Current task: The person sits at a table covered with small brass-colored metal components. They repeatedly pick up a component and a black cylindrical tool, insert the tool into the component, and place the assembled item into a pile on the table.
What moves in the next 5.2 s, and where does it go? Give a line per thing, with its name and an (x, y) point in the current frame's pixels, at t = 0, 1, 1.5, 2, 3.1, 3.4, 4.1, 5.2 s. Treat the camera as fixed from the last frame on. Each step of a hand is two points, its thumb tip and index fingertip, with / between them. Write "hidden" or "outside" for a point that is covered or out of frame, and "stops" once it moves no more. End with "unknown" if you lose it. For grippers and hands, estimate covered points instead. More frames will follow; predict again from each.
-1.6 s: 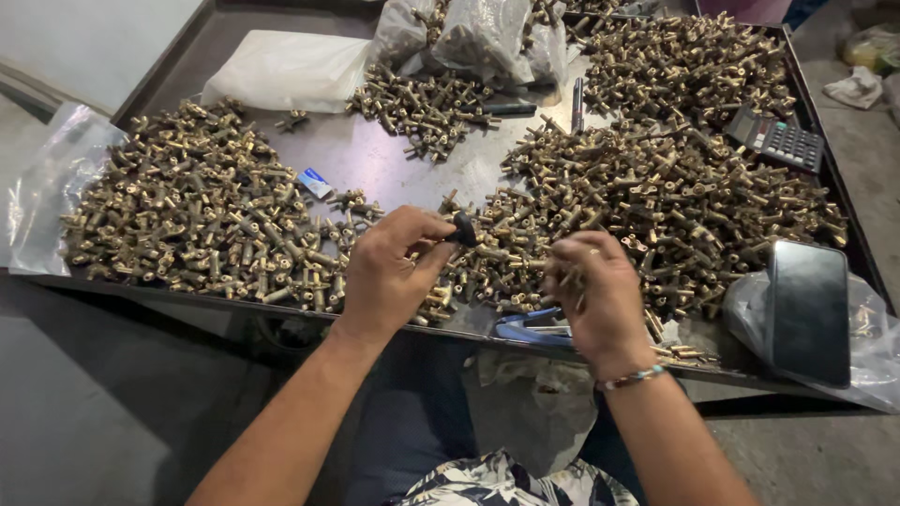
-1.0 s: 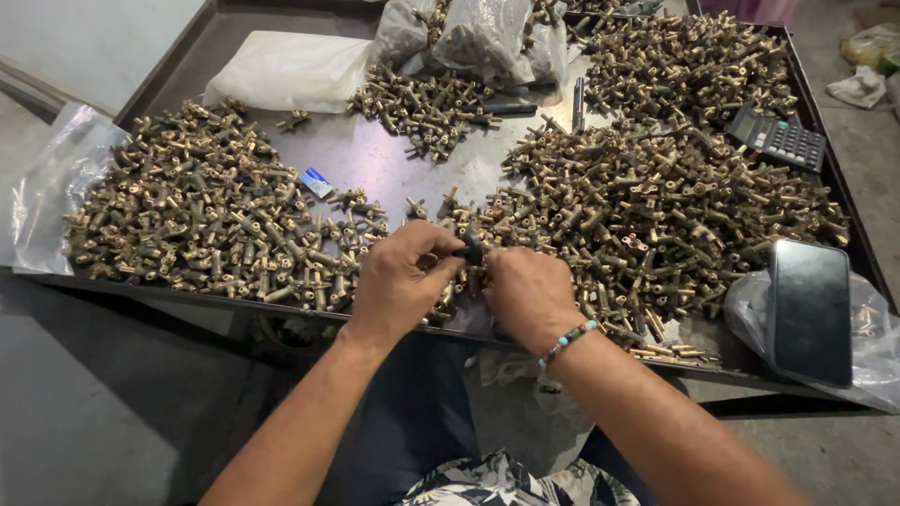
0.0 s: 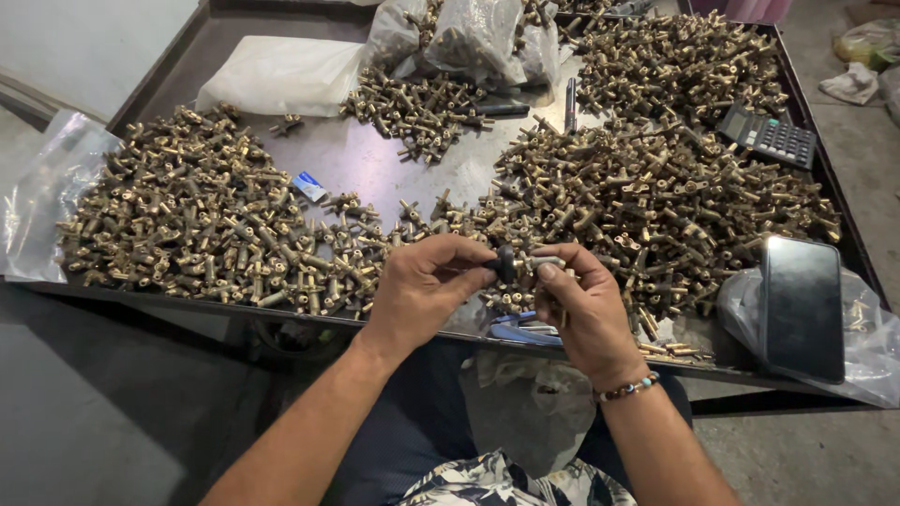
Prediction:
black round-headed tool: (503, 263) (481, 229) (449, 229) (451, 240) (484, 276) (484, 270) (486, 255) (494, 282)
brass cross-shaped fitting: (537, 263) (550, 234) hidden hidden hidden hidden hidden hidden
brass cross-shaped fitting: hidden hidden hidden hidden (504, 275) (507, 271) (546, 227) hidden
left hand: (488, 275)/(491, 259) (470, 243)/(466, 229) (440, 242)/(434, 228) (441, 252)/(434, 240) (472, 276)/(474, 267) (471, 274)/(475, 263) (471, 266)/(468, 252) (496, 303)/(490, 292)
right hand: (547, 270)/(540, 256) (565, 233)/(555, 239) (467, 291)/(472, 272) (472, 290)/(484, 282) (507, 292)/(508, 271) (508, 283)/(509, 267) (573, 216)/(559, 218) (441, 212)/(438, 207)

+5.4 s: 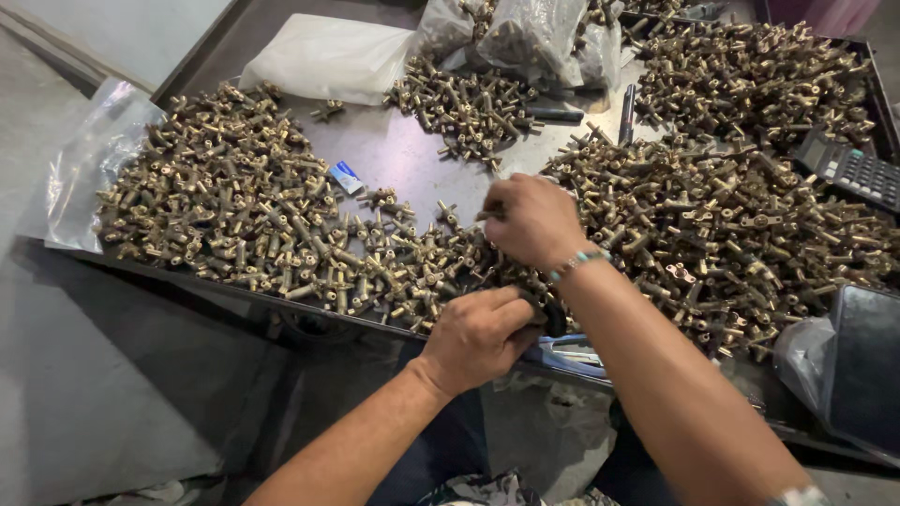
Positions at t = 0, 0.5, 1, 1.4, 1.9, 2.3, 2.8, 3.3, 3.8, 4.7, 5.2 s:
black round-headed tool: (550, 315) (544, 300) (548, 296) (542, 302) (553, 299) (513, 270) (517, 272) (541, 286) (545, 288) (550, 296) (507, 259)
brass cross-shaped fitting: (489, 215) (578, 278) (571, 287) (560, 299) (572, 292) hidden hidden hidden hidden hidden hidden
brass cross-shaped fitting: hidden hidden hidden hidden hidden hidden (546, 295) (562, 288) (564, 289) (565, 288) hidden
left hand: (536, 331)/(533, 320) (525, 316)/(526, 299) (531, 309)/(533, 288) (527, 309)/(530, 291) (525, 308)/(538, 297) (502, 283)/(497, 266) (500, 284)/(500, 266) (521, 294)/(527, 275) (526, 297)/(532, 276) (524, 311)/(532, 297) (494, 272)/(491, 254)
right hand: (493, 222)/(494, 213) (588, 271)/(582, 248) (589, 279)/(581, 300) (570, 294)/(564, 293) (585, 280)/(572, 301) (556, 288)/(563, 283) (546, 298)/(552, 288) (579, 285)/(568, 304) (583, 286)/(572, 304) (580, 276)/(565, 303) (530, 294)/(525, 280)

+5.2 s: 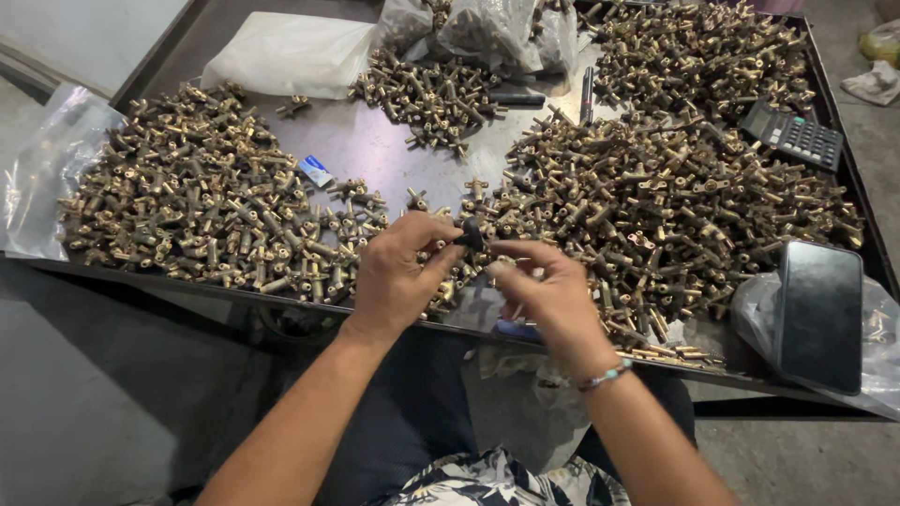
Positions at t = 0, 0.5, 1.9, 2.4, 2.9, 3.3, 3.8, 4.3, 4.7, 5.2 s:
black round-headed tool: (470, 235) (463, 231) (473, 239) (480, 246) (486, 246) (487, 249) (480, 261) (499, 259) (461, 238) (460, 241)
brass cross-shaped fitting: hidden hidden (514, 238) (506, 252) (510, 255) (511, 256) (507, 263) (523, 259) hidden hidden
left hand: (459, 248)/(454, 231) (453, 241)/(447, 226) (459, 254)/(457, 235) (466, 258)/(465, 241) (471, 260)/(472, 241) (473, 260)/(476, 244) (467, 261)/(471, 251) (479, 274)/(483, 257) (451, 252)/(448, 235) (448, 255)/(444, 239)
right hand: (497, 269)/(493, 257) (459, 290)/(445, 273) (517, 236)/(506, 239) (522, 248)/(513, 253) (530, 249)/(519, 258) (526, 251)/(518, 262) (506, 272)/(505, 262) (537, 246)/(528, 259) (495, 271)/(502, 270) (476, 288)/(482, 278)

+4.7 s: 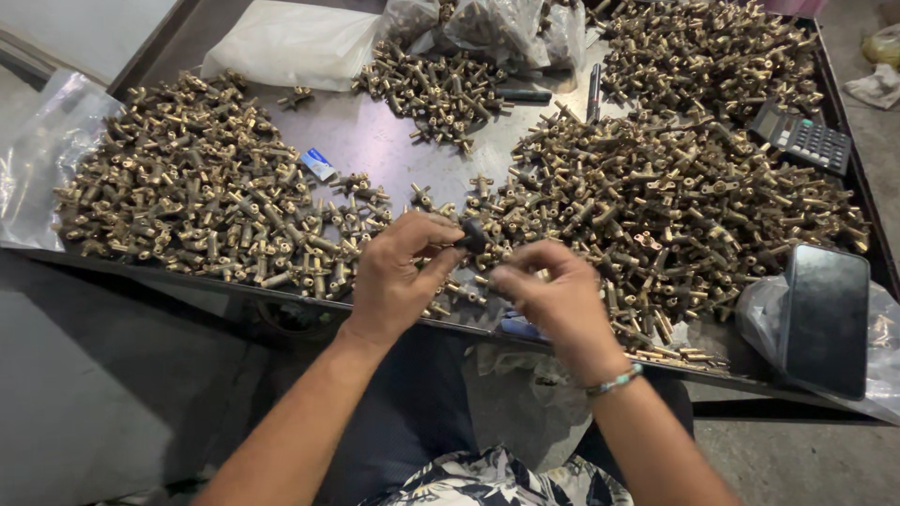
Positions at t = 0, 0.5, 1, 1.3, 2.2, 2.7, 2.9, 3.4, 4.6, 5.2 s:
black round-headed tool: (471, 236) (470, 239) (492, 256) (503, 255) (521, 253) (507, 261) (500, 259) (484, 250) (506, 274) (503, 241)
brass cross-shaped fitting: hidden (482, 277) (513, 262) (526, 257) (544, 252) hidden hidden hidden hidden hidden
brass cross-shaped fitting: hidden hidden hidden hidden hidden hidden (480, 180) (479, 175) (533, 275) (575, 235)
left hand: (461, 250)/(458, 233) (457, 254)/(454, 236) (474, 265)/(478, 247) (484, 264)/(489, 245) (499, 262)/(504, 248) (489, 271)/(488, 255) (483, 272)/(483, 257) (468, 263)/(468, 247) (493, 268)/(496, 259) (488, 259)/(490, 243)
right hand: (504, 270)/(510, 269) (484, 287)/(490, 276) (531, 262)/(518, 258) (547, 251)/(533, 255) (550, 246)/(539, 267) (563, 124)/(539, 139) (500, 69)/(510, 55) (481, 187)/(497, 185) (544, 282)/(545, 264) (598, 241)/(585, 238)

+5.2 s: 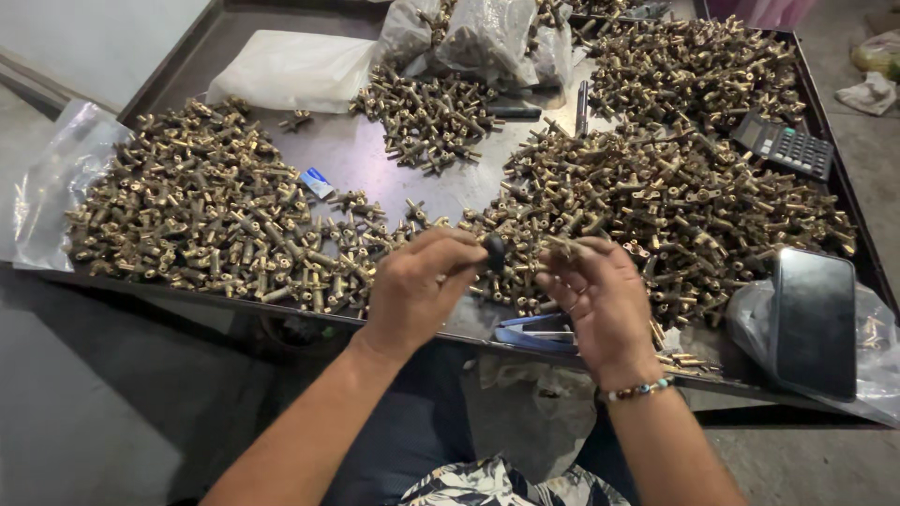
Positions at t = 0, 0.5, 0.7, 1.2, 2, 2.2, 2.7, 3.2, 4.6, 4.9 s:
black round-headed tool: (494, 253) (490, 263) (479, 252) (503, 270) (502, 288) (510, 276) (465, 246) (457, 240) (500, 264) (501, 259)
brass cross-shaped fitting: hidden hidden (491, 281) (530, 276) (527, 288) (528, 275) hidden hidden hidden hidden
left hand: (479, 270)/(480, 255) (471, 273)/(470, 257) (465, 268)/(462, 251) (486, 282)/(490, 263) (490, 287)/(493, 280) (490, 288)/(492, 270) (455, 257)/(453, 241) (444, 253)/(441, 239) (489, 276)/(485, 266) (489, 271)/(485, 263)
right hand: (588, 252)/(576, 249) (488, 303)/(502, 296) (494, 298)/(506, 289) (550, 276)/(536, 275) (528, 290)/(520, 283) (535, 271)/(529, 290) (536, 249)/(530, 248) (457, 274)/(460, 250) (532, 260)/(529, 276) (530, 267)/(525, 268)

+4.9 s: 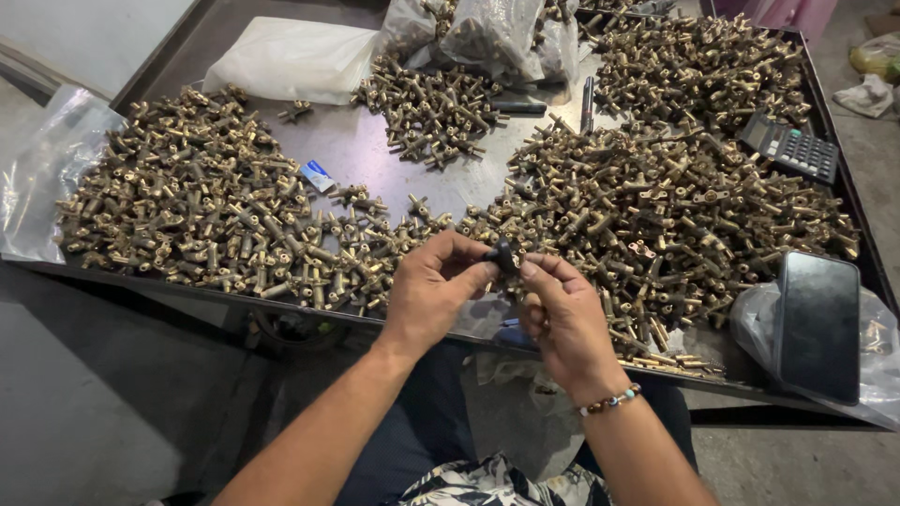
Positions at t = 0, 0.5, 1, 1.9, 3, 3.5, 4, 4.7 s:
black round-headed tool: (503, 256) (505, 257) (510, 260) (503, 262) (511, 286) (511, 289) (512, 293) (506, 265)
brass cross-shaped fitting: hidden hidden hidden hidden (409, 207) (412, 210) (476, 173) (531, 263)
left hand: (492, 268)/(487, 260) (490, 261)/(491, 248) (494, 268)/(497, 251) (481, 275)/(486, 257) (496, 297)/(491, 283) (496, 303)/(492, 285) (498, 302)/(494, 290) (493, 275)/(490, 260)
right hand: (532, 265)/(527, 265) (530, 277)/(533, 268) (535, 278)/(536, 268) (534, 264)/(530, 251) (551, 124)/(536, 138) (422, 221)/(438, 211) (495, 184)/(493, 170) (554, 260)/(540, 277)

